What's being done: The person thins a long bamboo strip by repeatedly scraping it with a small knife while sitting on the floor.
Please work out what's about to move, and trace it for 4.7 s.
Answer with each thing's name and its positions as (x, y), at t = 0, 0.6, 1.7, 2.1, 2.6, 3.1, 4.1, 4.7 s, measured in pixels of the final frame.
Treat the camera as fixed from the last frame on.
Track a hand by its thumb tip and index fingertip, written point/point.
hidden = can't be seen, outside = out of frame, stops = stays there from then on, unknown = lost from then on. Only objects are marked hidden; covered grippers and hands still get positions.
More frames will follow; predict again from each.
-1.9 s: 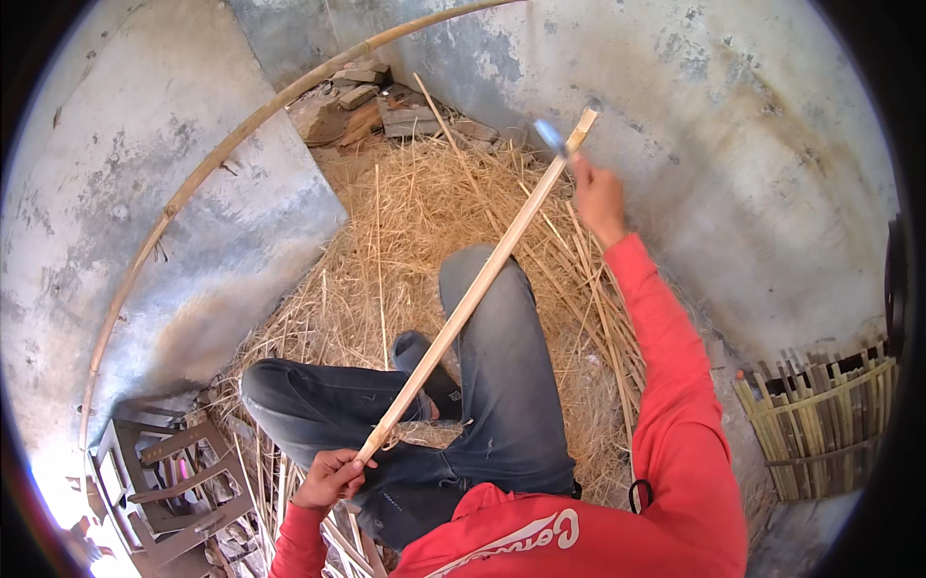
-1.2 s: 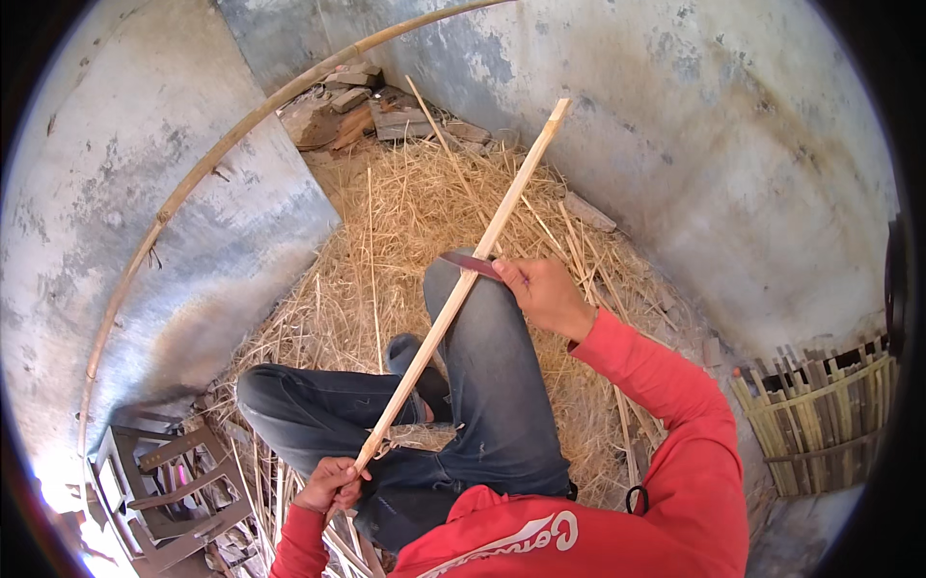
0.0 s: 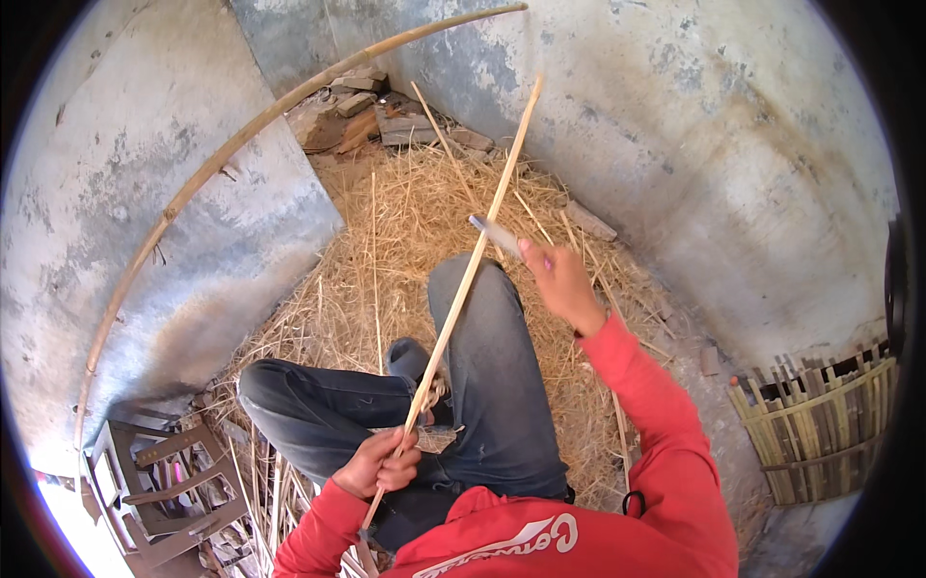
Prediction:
long flat bamboo strip: (459, 299) (453, 297) (465, 285) (466, 279) (462, 269) (487, 272) (463, 261) (497, 252)
small knife with pink handle: (506, 240) (547, 145) (483, 242) (552, 140) (451, 307) (511, 235) (481, 258) (490, 288)
left hand: (398, 424)/(398, 449) (346, 436)/(340, 470) (406, 384)/(404, 421) (362, 427)/(356, 460) (406, 385)/(403, 421) (396, 418)/(387, 439) (406, 389)/(410, 427) (447, 358)/(445, 392)
right hand: (524, 245)/(533, 277) (554, 144)/(562, 173) (499, 245)/(521, 275) (557, 144)/(565, 174) (469, 308)/(492, 327) (526, 237)/(541, 264) (494, 263)/(506, 286) (506, 292)/(505, 304)

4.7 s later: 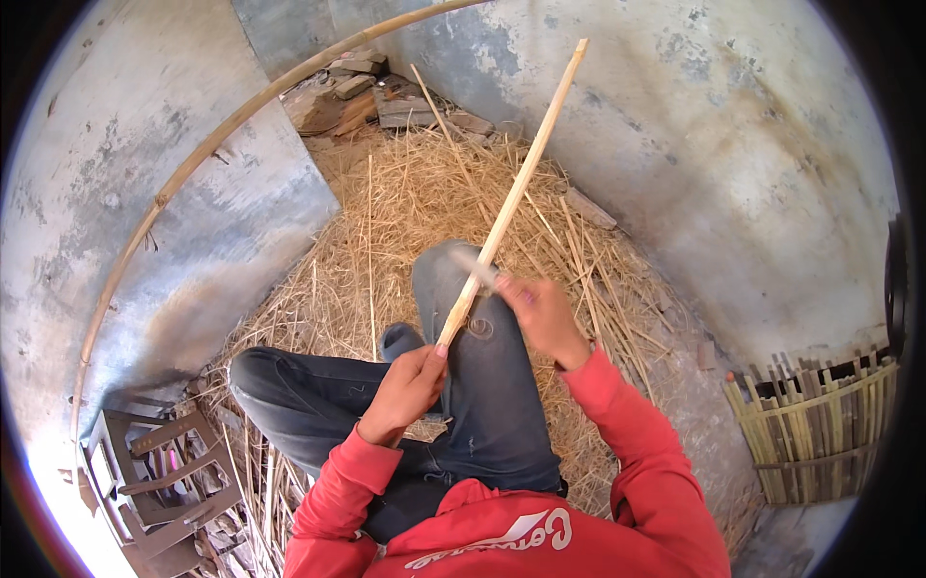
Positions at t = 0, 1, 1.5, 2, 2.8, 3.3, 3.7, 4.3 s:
long flat bamboo strip: (495, 238) (485, 250) (480, 261) (489, 255) (499, 269) (504, 257) (502, 258) (482, 283)
small knife with pink handle: (486, 275) (453, 302) (476, 224) (463, 308) (501, 305) (484, 293) (496, 316) (606, 173)
left hand: (440, 346)/(438, 381) (439, 348)/(435, 385) (427, 352)/(421, 391) (439, 355)/(439, 391) (451, 360)/(452, 397) (458, 364)/(457, 397) (450, 365)/(449, 393) (346, 416)/(330, 425)
right hand: (503, 279)/(502, 292) (474, 303)/(483, 314) (498, 229)/(510, 252) (482, 312)/(498, 334) (500, 308)/(515, 349) (487, 325)/(497, 324) (488, 343)/(503, 347) (609, 184)/(609, 207)

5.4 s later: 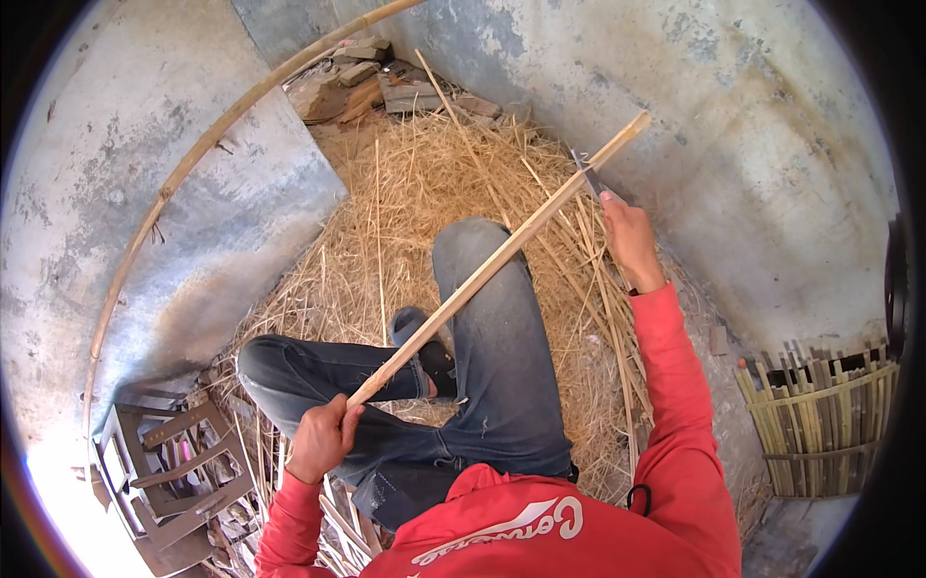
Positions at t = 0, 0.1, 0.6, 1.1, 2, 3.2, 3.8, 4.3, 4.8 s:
long flat bamboo strip: (489, 267) (488, 267) (525, 286) (517, 259) (503, 258) (488, 269) (474, 272) (480, 279) (483, 291)
small knife with pink handle: (593, 181) (593, 184) (677, 189) (542, 278) (487, 278) (504, 241) (522, 197) (504, 242) (579, 135)
left hand: (359, 409)/(343, 418) (359, 410)/(343, 420) (382, 425)/(376, 437) (437, 395)/(427, 410) (433, 397)/(429, 413) (432, 402)/(439, 407) (404, 430)/(407, 438) (400, 439)/(403, 446) (380, 457)/(381, 461)
right hand: (607, 194)/(611, 227) (608, 196)/(612, 233) (686, 199)/(666, 195) (530, 275)/(548, 295) (500, 295)/(532, 289) (514, 252)/(540, 255) (529, 213)/(552, 225) (511, 252)/(540, 259) (585, 140)/(602, 161)

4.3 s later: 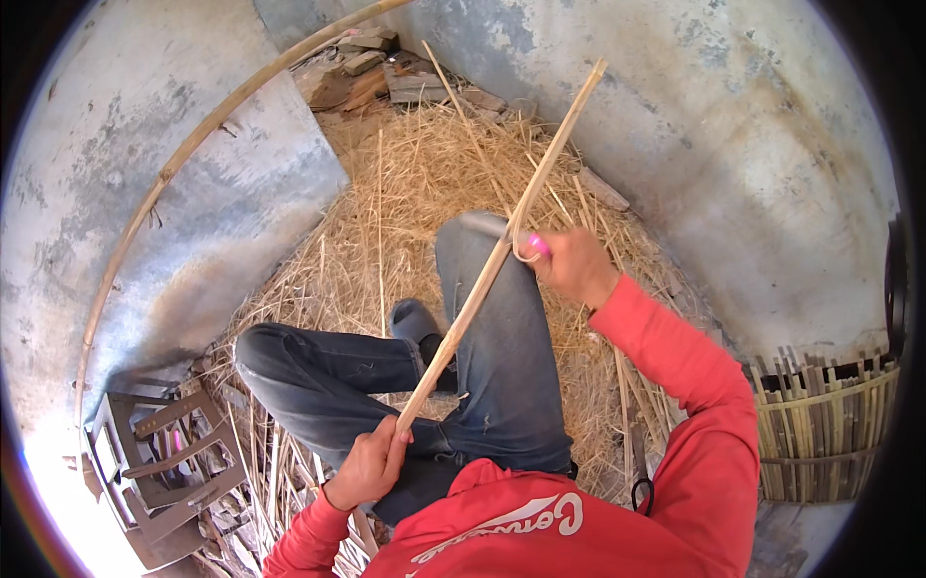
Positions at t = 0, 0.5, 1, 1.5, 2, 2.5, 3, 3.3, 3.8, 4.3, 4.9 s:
long flat bamboo strip: (489, 272) (491, 284) (488, 283) (488, 293) (489, 300) (466, 293) (474, 301) (455, 341) (447, 345) (437, 343) (444, 349)
small knife with pink handle: (514, 236) (590, 133) (595, 156) (620, 147) (642, 142) (704, 142) (649, 123) (593, 154) (539, 238) (546, 229) (538, 246)
left hand: (404, 432)/(406, 440) (382, 451)/(383, 455) (374, 456)/(372, 461) (363, 466)/(356, 472) (361, 460)/(354, 465) (317, 484)/(312, 495) (335, 428)/(317, 407) (453, 359)/(441, 329) (446, 356)/(438, 341) (436, 357)/(427, 343) (447, 362)/(437, 350)
right hand: (521, 246)/(549, 254) (596, 138)/(611, 160) (582, 163)/(600, 178) (609, 140)/(624, 163) (641, 144)/(657, 153) (701, 141)/(698, 166) (609, 150)/(633, 159) (558, 187)/(581, 196) (544, 255)/(566, 276) (551, 239)/(582, 261) (543, 252)/(571, 284)

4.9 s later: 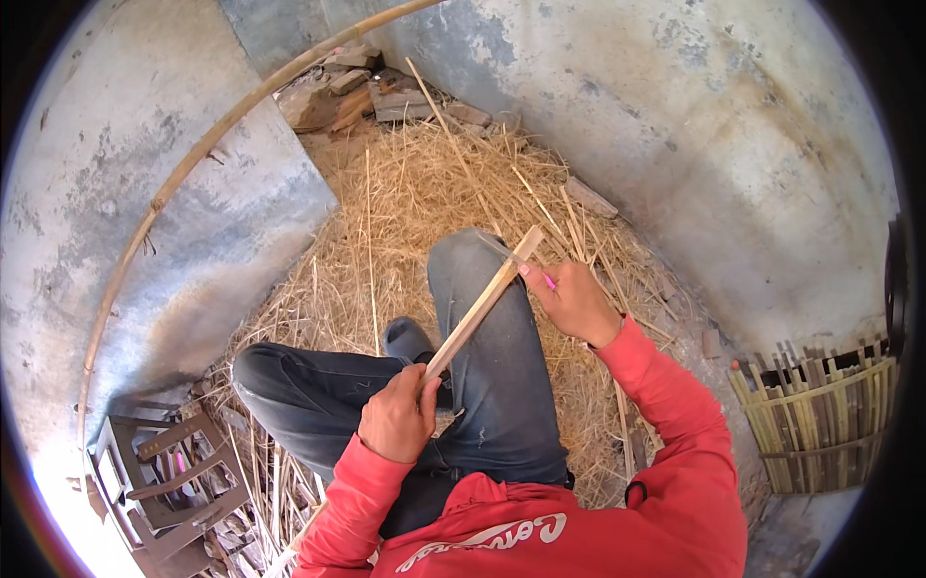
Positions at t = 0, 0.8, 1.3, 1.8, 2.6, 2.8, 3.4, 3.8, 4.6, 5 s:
long flat bamboo strip: (431, 370) (416, 386) (420, 379) (417, 383) stops
small knife with pink handle: (519, 263) (592, 202) (514, 269) (513, 275) (544, 228) (534, 251) (543, 263) (547, 285) (530, 257) (527, 273)
left hand: (434, 382)/(424, 371) (414, 402)/(408, 395) (422, 389)/(410, 390) (416, 396)/(407, 398) (409, 403)/(396, 404) (412, 399)/(398, 401) (411, 400)/(399, 401) (412, 400)/(399, 400) (413, 394)/(398, 395) (415, 389)/(401, 389)
right hand: (524, 270)/(555, 299) (601, 217)/(616, 245) (513, 275)/(543, 297) (505, 278)/(532, 303) (565, 242)/(555, 274) (556, 257)/(551, 298) (564, 269)/(552, 312) (568, 294)/(555, 334) (547, 269)/(549, 299) (540, 266)/(548, 306)

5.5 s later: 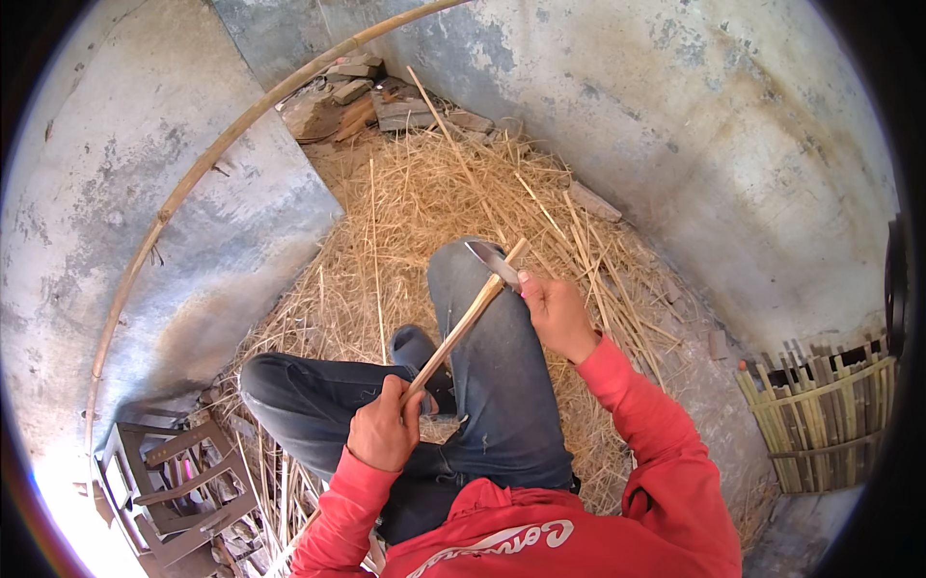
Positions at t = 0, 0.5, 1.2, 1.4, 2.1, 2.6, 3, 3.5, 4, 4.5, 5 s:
long flat bamboo strip: (414, 387) (418, 388) (418, 388) (418, 390) (428, 380) stops
small knife with pink handle: (501, 269) (516, 242) (508, 271) (529, 239) (511, 311) (528, 243) (528, 229) (512, 251) (537, 231) (538, 265) (521, 271)
left hand: (417, 395)/(404, 395) (422, 393)/(408, 393) (424, 396)/(411, 397) (424, 397)/(411, 396) (432, 389)/(420, 389) (430, 381)/(433, 393) stops
right hand: (530, 265)/(535, 295) (533, 252)/(538, 281) (525, 267)/(532, 314) (524, 259)/(527, 280) (501, 344)/(501, 343) (544, 254)/(545, 278) (544, 243)/(547, 268) (529, 262)/(536, 298) (544, 251)/(546, 280) (511, 299)/(518, 292) (527, 277)/(538, 292)

